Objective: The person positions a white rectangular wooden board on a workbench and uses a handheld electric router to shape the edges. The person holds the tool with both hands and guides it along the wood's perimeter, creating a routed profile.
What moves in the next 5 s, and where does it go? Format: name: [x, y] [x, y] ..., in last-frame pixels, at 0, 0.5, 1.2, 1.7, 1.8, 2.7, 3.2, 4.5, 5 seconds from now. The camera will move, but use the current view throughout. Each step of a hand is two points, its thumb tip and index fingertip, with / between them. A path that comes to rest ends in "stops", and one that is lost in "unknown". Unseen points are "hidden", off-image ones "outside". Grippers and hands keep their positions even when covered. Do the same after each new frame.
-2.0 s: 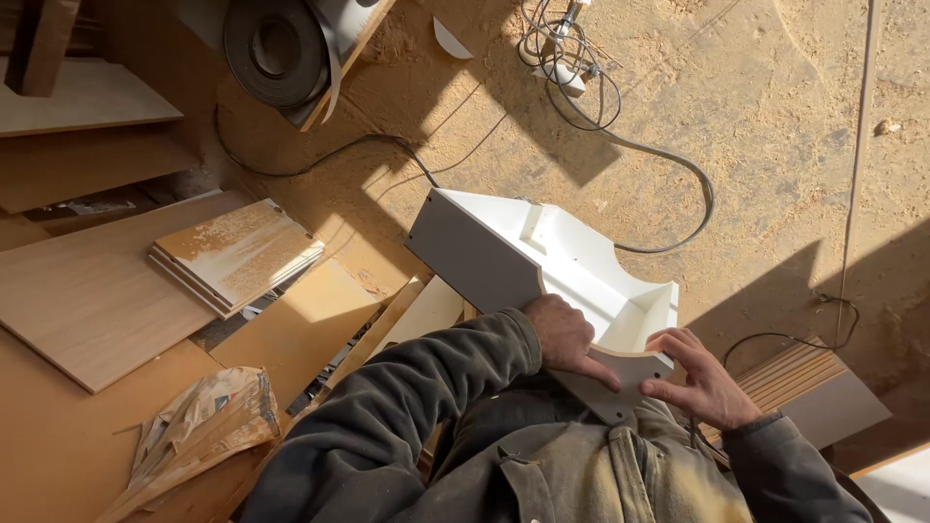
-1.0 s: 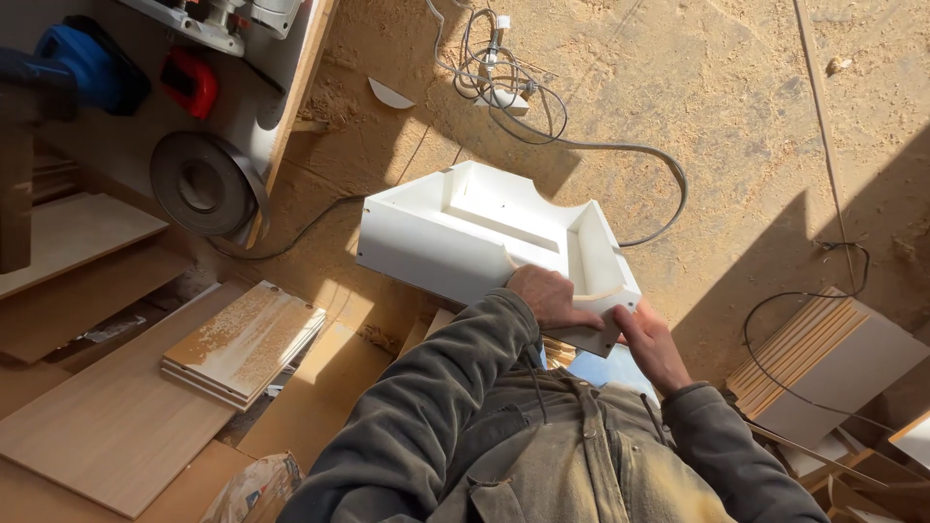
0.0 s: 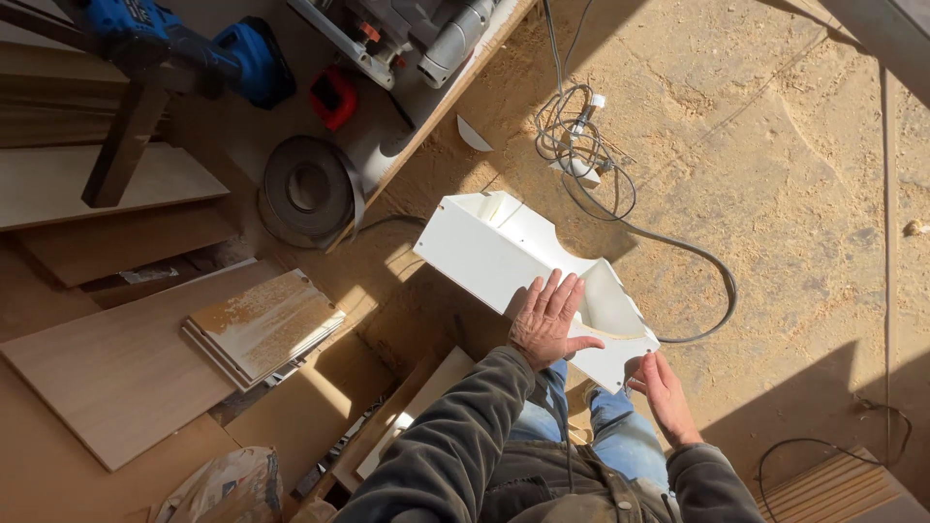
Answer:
white wooden box frame with curved cutout: [530, 283] [549, 337] stops
grey and black electric router: [407, 29] [407, 29] outside [446, 11] [459, 39] [620, 323] [663, 369] [610, 293] [616, 264]
left hand: [599, 346]/[576, 282] [590, 426]/[603, 377] [411, 399]/[412, 398] [437, 396]/[437, 391] [404, 357]/[404, 349] [524, 356]/[505, 317] [570, 416]/[545, 385] [510, 299]/[490, 266] [519, 283]/[478, 230]
right hand: [650, 353]/[631, 354] [646, 279]/[649, 281] [371, 5]/[378, 28] [452, 25]/[445, 53] [427, 55]/[416, 72] [645, 308]/[666, 279] [682, 338]/[700, 310] [616, 246]/[642, 232] [627, 218]/[645, 210]

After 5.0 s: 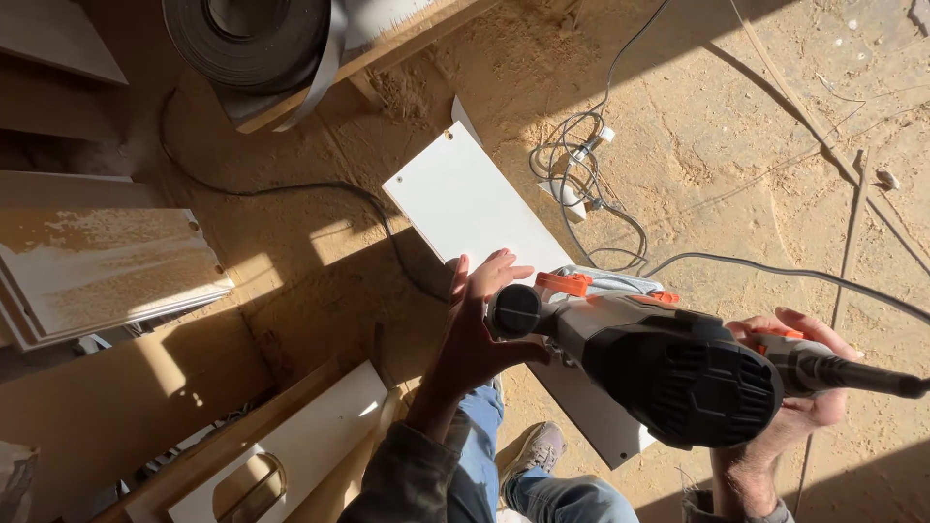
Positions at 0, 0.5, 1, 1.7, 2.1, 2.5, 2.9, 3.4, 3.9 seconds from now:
grey and black electric router: [657, 360] [643, 371] [612, 406] [610, 423] [595, 436] [599, 389] [605, 405] [598, 400] [586, 398]
left hand: [554, 364]/[514, 262] [537, 396]/[530, 317] [511, 393]/[517, 363] [508, 410]/[508, 375] [497, 430]/[500, 395] [506, 410]/[506, 379] [513, 417]/[512, 382] [506, 409]/[507, 376] [496, 408]/[499, 378]
right hand: [751, 333]/[782, 332] [711, 339]/[741, 324] [711, 434]/[727, 439] [710, 455]/[735, 464] [701, 461]/[725, 472] [711, 508]/[741, 515] [650, 506]/[644, 509] [651, 494]/[638, 483] [717, 462]/[711, 439]

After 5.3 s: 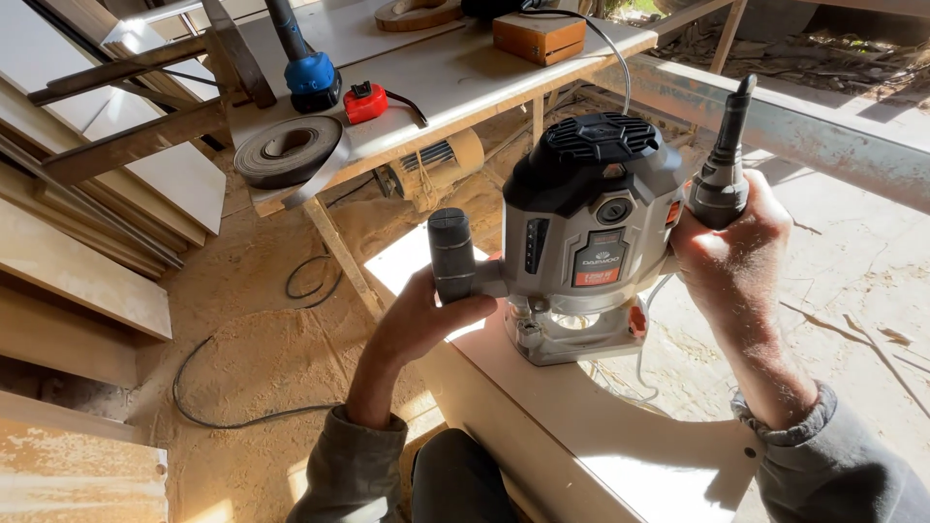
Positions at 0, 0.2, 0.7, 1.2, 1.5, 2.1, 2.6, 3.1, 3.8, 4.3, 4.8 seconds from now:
left hand: [487, 305]/[485, 285] [489, 304]/[497, 277] [486, 296]/[491, 264] [484, 297]/[489, 268] [483, 297]/[489, 268] [481, 296]/[484, 280] [487, 299]/[488, 277] [479, 294]/[482, 268] [479, 296]/[480, 276] [481, 302]/[481, 287] [486, 289]/[487, 262]
right hand: [692, 198]/[700, 198] [688, 201]/[699, 194] [691, 198]/[695, 189] [684, 196]/[693, 193] [681, 197]/[692, 193] [677, 199]/[686, 189] [687, 202]/[695, 183] [678, 198]/[685, 191] [683, 203]/[691, 190] [669, 202]/[685, 190] [690, 198]/[694, 190]

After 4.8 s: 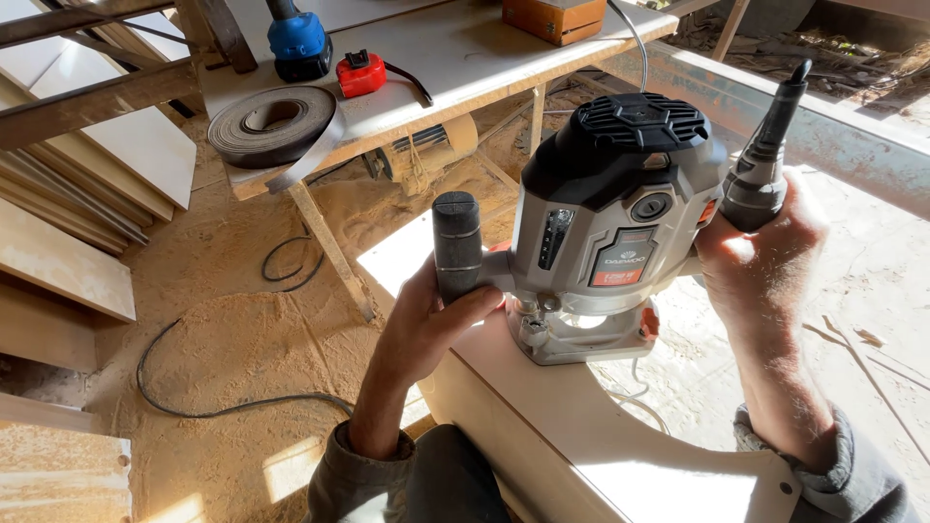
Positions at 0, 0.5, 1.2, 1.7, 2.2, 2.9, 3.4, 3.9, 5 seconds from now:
grey and black electric router: [613, 230] [606, 224] [607, 227] [609, 230] [617, 241] [617, 248] [606, 236] [613, 241] [622, 267]
left hand: [493, 293]/[492, 262] [485, 292]/[482, 268] [484, 293]/[477, 271] [484, 295]/[477, 268] [487, 308]/[475, 288] [493, 314]/[489, 286] [482, 302]/[472, 280] [479, 303]/[479, 277] [478, 322]/[487, 288]
right hand: [718, 205]/[723, 196] [711, 196]/[718, 198] [703, 191]/[710, 190] [712, 208]/[716, 195] [722, 224]/[726, 209] [730, 223]/[738, 216] [702, 210]/[720, 196] [707, 222]/[728, 216] [736, 255]/[761, 258]

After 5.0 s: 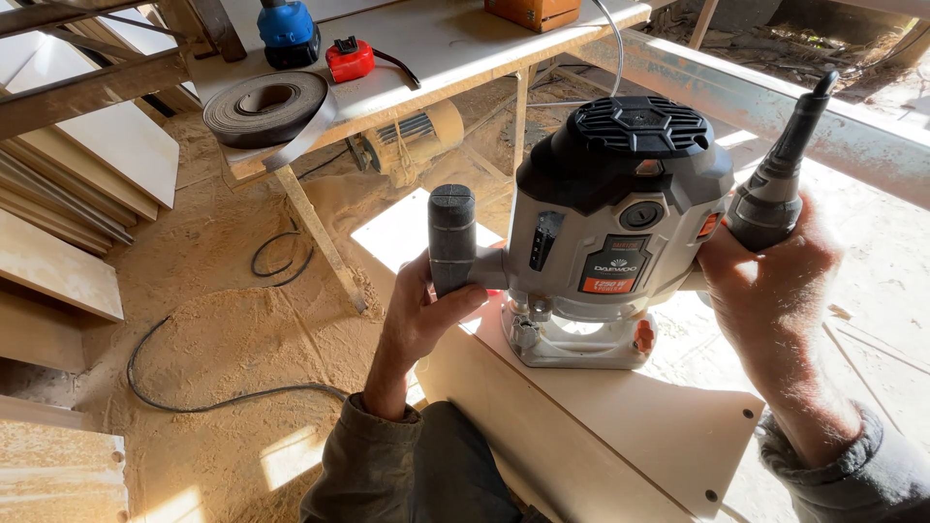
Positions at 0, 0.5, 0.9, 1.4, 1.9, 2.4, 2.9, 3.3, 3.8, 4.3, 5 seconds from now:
grey and black electric router: [610, 235] [625, 247] [647, 258] [664, 277] [706, 311] [721, 319] [595, 208] [581, 201] [584, 202] [586, 203] [592, 211]
left hand: [476, 293]/[484, 262] [489, 302]/[495, 269] [504, 315]/[509, 280] [521, 337]/[526, 288] [549, 374]/[555, 319] [560, 392]/[558, 338] [483, 271]/[487, 245] [468, 263]/[476, 235] [473, 264]/[477, 238] [474, 269]/[473, 249] [474, 276]/[478, 246]
right hand: [713, 220]/[735, 222] [733, 236]/[752, 227] [759, 249]/[782, 240] [790, 266]/[808, 256] [839, 301]/[861, 293] [840, 296]/[856, 285] [699, 185]/[719, 173] [680, 178]/[703, 168] [680, 170]/[696, 164] [683, 178]/[698, 168] [689, 186]/[705, 180]

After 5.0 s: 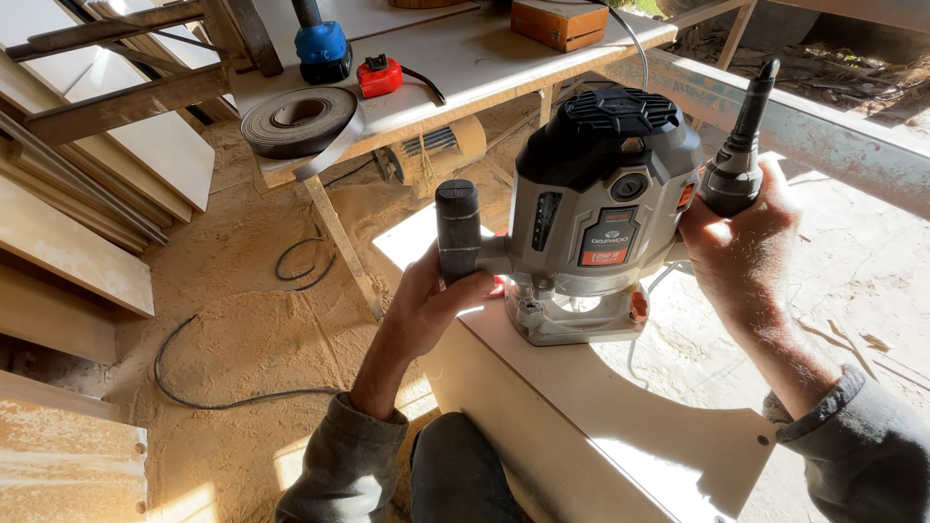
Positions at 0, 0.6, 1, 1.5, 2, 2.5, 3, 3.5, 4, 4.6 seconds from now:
grey and black electric router: [602, 218] [603, 224] [606, 234] [615, 247] [635, 261] [665, 281] [694, 308] [727, 331] [734, 335] [761, 344]
left hand: [484, 278]/[489, 250] [487, 284]/[492, 248] [487, 297]/[493, 261] [490, 312]/[495, 282] [506, 333]/[512, 287] [531, 351]/[534, 311] [553, 385]/[552, 325] [578, 411]/[567, 369] [583, 418]/[574, 378] [609, 428]/[586, 383]
right hand: [699, 196]/[716, 191] [704, 203]/[721, 197] [709, 213]/[726, 211] [723, 226]/[739, 221] [749, 241]/[766, 225] [783, 258]/[799, 240] [821, 280]/[832, 273] [851, 305]/[867, 281] [849, 300]/[862, 276] [866, 305]/[886, 268]

